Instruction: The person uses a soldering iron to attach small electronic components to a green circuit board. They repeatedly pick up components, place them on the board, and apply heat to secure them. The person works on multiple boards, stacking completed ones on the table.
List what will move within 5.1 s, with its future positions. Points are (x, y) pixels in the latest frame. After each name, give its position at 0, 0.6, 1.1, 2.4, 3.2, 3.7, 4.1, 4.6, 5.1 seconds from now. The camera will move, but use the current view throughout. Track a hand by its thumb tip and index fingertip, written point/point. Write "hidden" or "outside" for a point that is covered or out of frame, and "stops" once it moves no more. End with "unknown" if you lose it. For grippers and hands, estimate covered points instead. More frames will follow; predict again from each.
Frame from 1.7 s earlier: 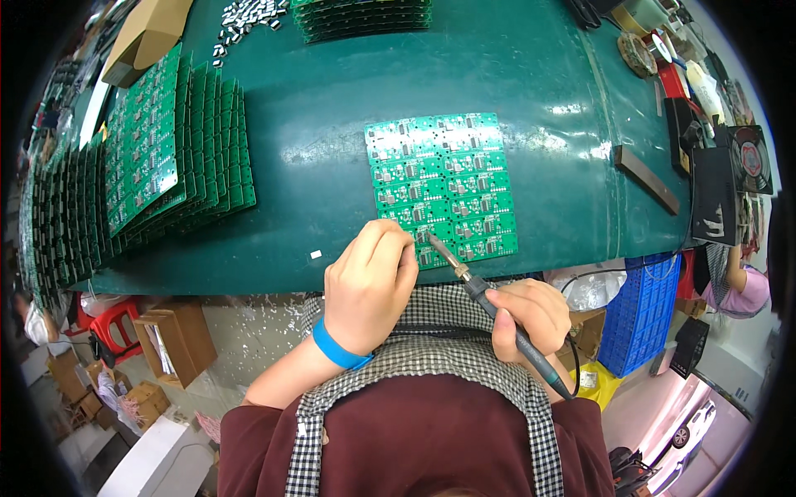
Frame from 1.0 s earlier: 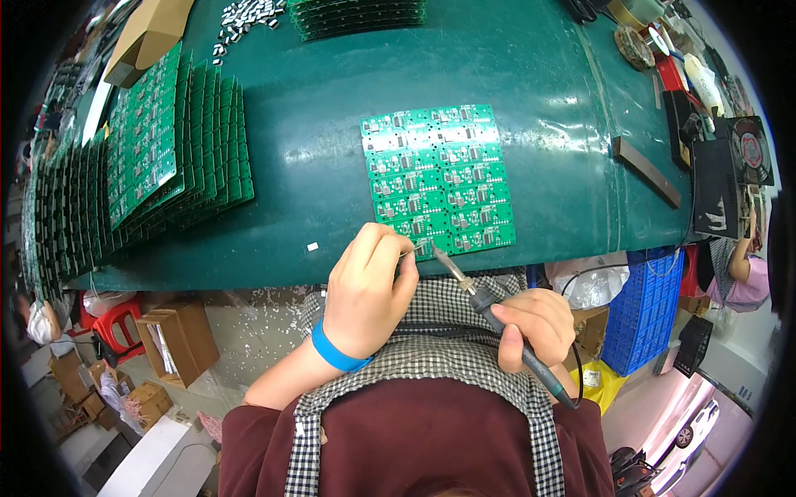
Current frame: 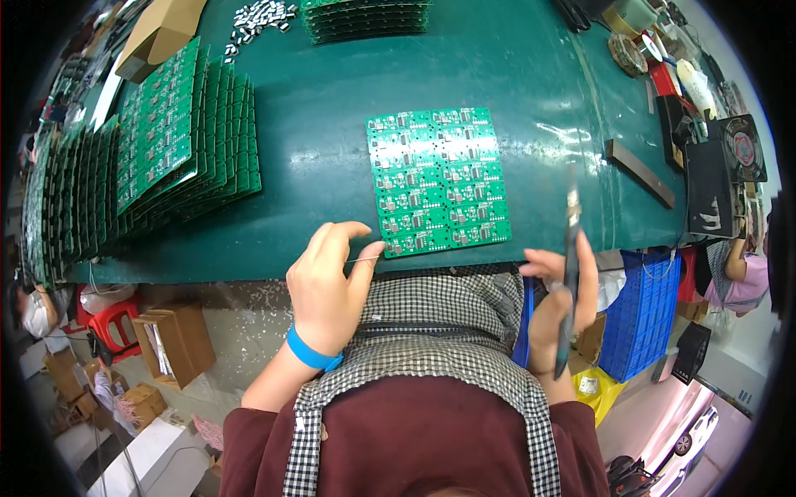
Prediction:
soldering iron: (571, 258) (428, 86) outside (647, 214) (537, 223) (545, 219) stops
thin solder wire: (367, 258) hidden hidden (326, 324) hidden hidden hidden hidden hidden
green circuit board panel: (439, 180) (234, 91) (146, 122) stops
green circuit board panel: hidden outside outside (514, 225) (449, 244) (466, 243) (460, 246) (459, 265) (459, 261)
left hand: (373, 245)/(362, 233) (180, 207)/(176, 177) (148, 224)/(143, 204) (338, 275)/(329, 255) (357, 243)/(365, 233) (377, 252)/(385, 239) (371, 259)/(380, 236) (391, 258)/(425, 240) (388, 267)/(425, 247)
right hand: (558, 280)/(561, 241) (351, 133)/(364, 73) (335, 27)/(314, 14) (596, 220)/(605, 220) (505, 232)/(512, 223) (511, 233)/(520, 221) (513, 231)/(520, 223) stops

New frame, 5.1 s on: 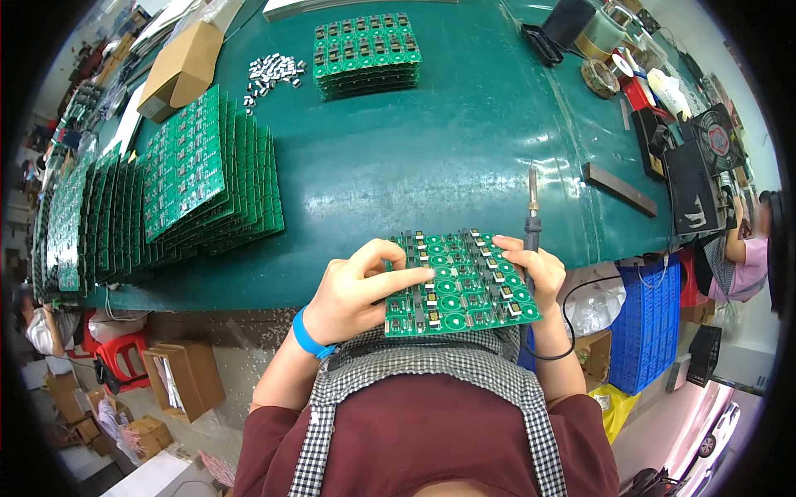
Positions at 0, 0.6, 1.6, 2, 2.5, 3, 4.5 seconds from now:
soldering iron: (531, 246) (533, 242) (534, 241) (533, 241) (528, 243) (521, 245) (524, 229)
green circuit board panel: (456, 282) (459, 278) (460, 270) (464, 273) (452, 269) (439, 271) (443, 268)
left hand: (397, 292)/(427, 272) (422, 317)/(437, 289) (419, 324)/(413, 292) (425, 325)/(423, 298) (405, 311)/(393, 286) (365, 273)/(365, 263) (366, 271)/(369, 265)
right hand: (502, 260)/(509, 252) (503, 259)/(510, 252) (503, 257)/(511, 248) (505, 257)/(510, 250) (500, 256)/(504, 251) (495, 255)/(501, 250) (489, 253)/(500, 235)

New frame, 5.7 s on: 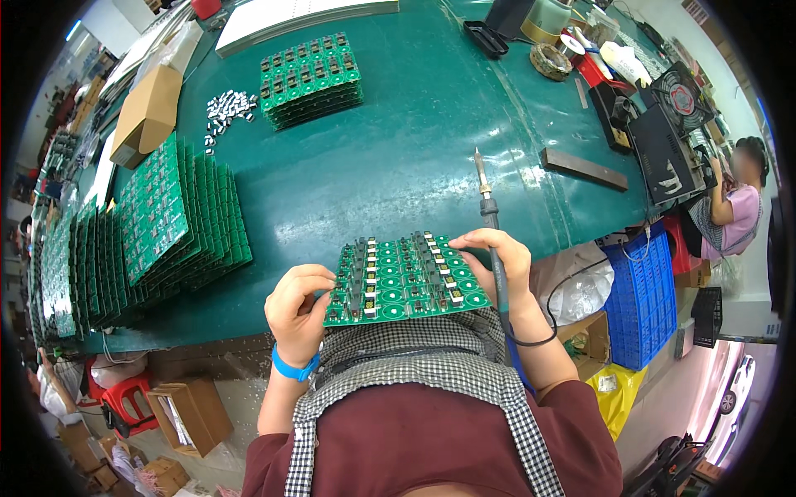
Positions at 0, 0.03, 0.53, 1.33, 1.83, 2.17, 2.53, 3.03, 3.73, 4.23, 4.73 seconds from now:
soldering iron: (493, 230) (491, 228) (476, 222) (574, 84) (520, 188) (607, 170) (485, 210) (479, 212) (473, 222) (480, 226) (475, 234)
thin solder wire: hidden hidden (324, 234) (372, 208) (404, 192) (391, 193) (398, 189) (404, 183) (409, 188) (408, 201) (412, 201)
green circuit board panel: (404, 277) (403, 278) (391, 237) (392, 243) (392, 243) (392, 243) (392, 243) (388, 246) stops
left hand: (331, 289)/(328, 284) (331, 288)/(327, 283) (323, 240)/(322, 249) (354, 173)/(355, 166) (394, 197)/(392, 191) (391, 197)/(390, 189) (393, 201)/(389, 194) (399, 194)/(396, 187) (400, 197)/(399, 191) (403, 211)/(400, 198) (402, 217)/(402, 205)
right hand: (458, 253)/(467, 233) (457, 253)/(466, 233) (450, 249)/(459, 239) (554, 85)/(559, 85) (519, 198)/(515, 182) (607, 168)/(602, 162) (484, 210)/(481, 201) (473, 211)/(472, 203) (471, 223)/(471, 212) (478, 225)/(477, 217) (474, 235)/(473, 226)

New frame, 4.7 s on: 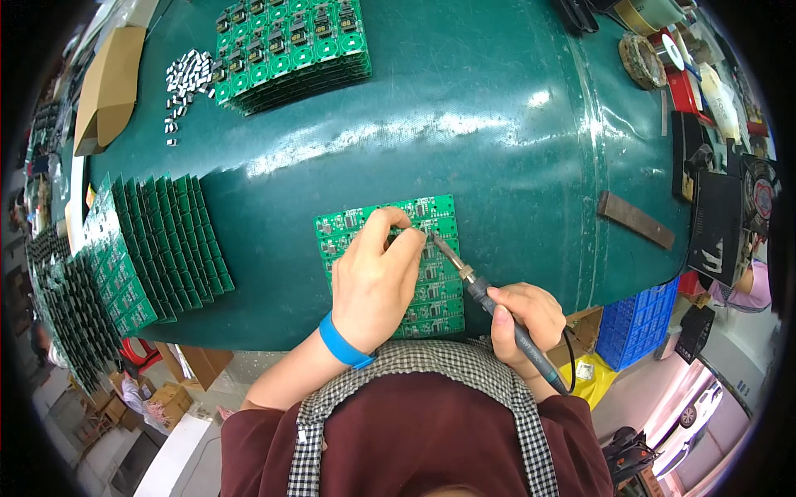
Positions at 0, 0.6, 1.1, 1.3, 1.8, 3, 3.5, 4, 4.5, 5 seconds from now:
soldering iron: (491, 304) (496, 319) (495, 330) (497, 337) (492, 342) (498, 350) (492, 351) (499, 355) (511, 360) (496, 365)
thin solder wire: (427, 232) (423, 256) (423, 264) (418, 274) (432, 272) (424, 292) (428, 288) (425, 294) (424, 309) (432, 306)
left hand: (410, 249)/(412, 240) (413, 262)/(415, 254) (416, 267)/(416, 259) (413, 279)/(416, 271) (418, 281)/(423, 278) (416, 294)/(418, 291) (419, 296)/(421, 291) (416, 298)/(417, 297) (417, 310)/(416, 310) (420, 311)/(423, 309)
right hand: (490, 304)/(493, 293) (497, 316)/(497, 304) (497, 325)/(496, 317) (500, 332)/(499, 321) (493, 337)/(492, 328) (501, 351)/(502, 339) (496, 352)/(497, 341) (501, 354)/(502, 342) (515, 362)/(514, 349) (499, 364)/(498, 352)

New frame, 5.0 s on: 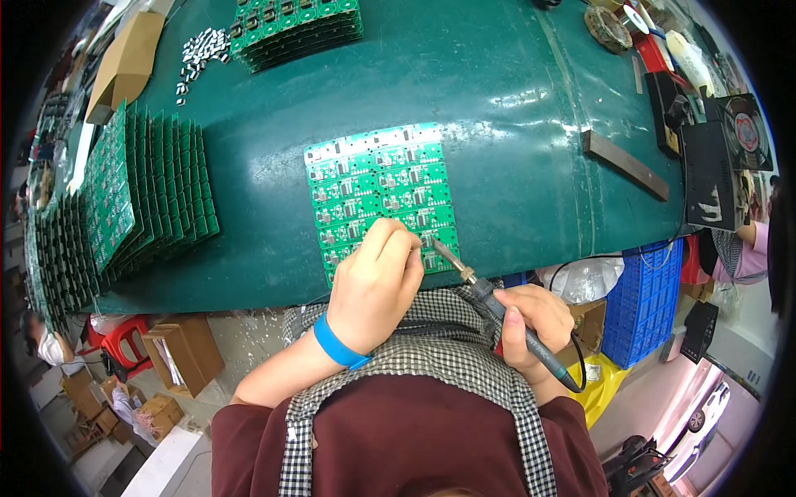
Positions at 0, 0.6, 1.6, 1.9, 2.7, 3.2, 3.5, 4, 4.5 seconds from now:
soldering iron: (500, 309) (505, 330) (517, 326) (528, 311) (424, 200) (418, 208) (434, 224) (422, 231) (432, 259)
thin solder wire: (423, 245) (419, 264) (261, 172) (213, 144) (338, 159) (345, 154) (343, 173) (350, 175) (345, 202)
left hand: (411, 253)/(413, 245) (416, 267)/(414, 262) (287, 234)/(283, 231) (203, 161)/(188, 151) (330, 165)/(325, 162) (336, 168)/(331, 163) (336, 181)/(331, 174) (342, 186)/(338, 179) (341, 208)/(338, 200)
right hand: (503, 307)/(500, 294) (510, 327)/(506, 314) (527, 332)/(523, 314) (547, 316)/(532, 299) (421, 198)/(425, 182) (411, 210)/(418, 194) (431, 224)/(433, 208) (423, 228)/(422, 212) (437, 258)/(434, 242)

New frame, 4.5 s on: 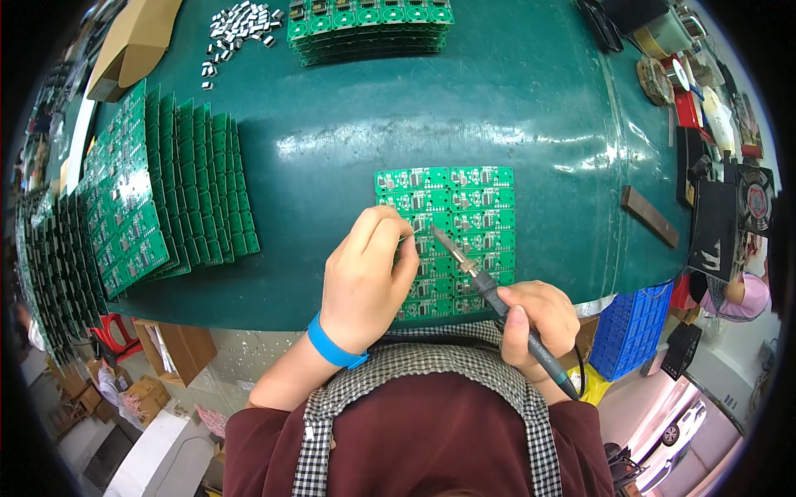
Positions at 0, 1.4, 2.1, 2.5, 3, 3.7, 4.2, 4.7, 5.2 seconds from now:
soldering iron: (500, 306) (495, 277) (495, 319) (488, 323) (489, 344) (496, 345) (490, 343) (487, 356) (481, 362)
thin solder wire: (412, 235) hidden (418, 248) (419, 247) (420, 270) (423, 276) (412, 286) (417, 288) (424, 284)
right hand: (504, 305)/(504, 291) (496, 280)/(499, 264) (500, 318)/(500, 307) (491, 321)/(493, 309) (494, 344)/(495, 331) (498, 348)/(501, 333) (490, 346)/(493, 331) (491, 356)/(489, 345) (488, 363)/(487, 355)

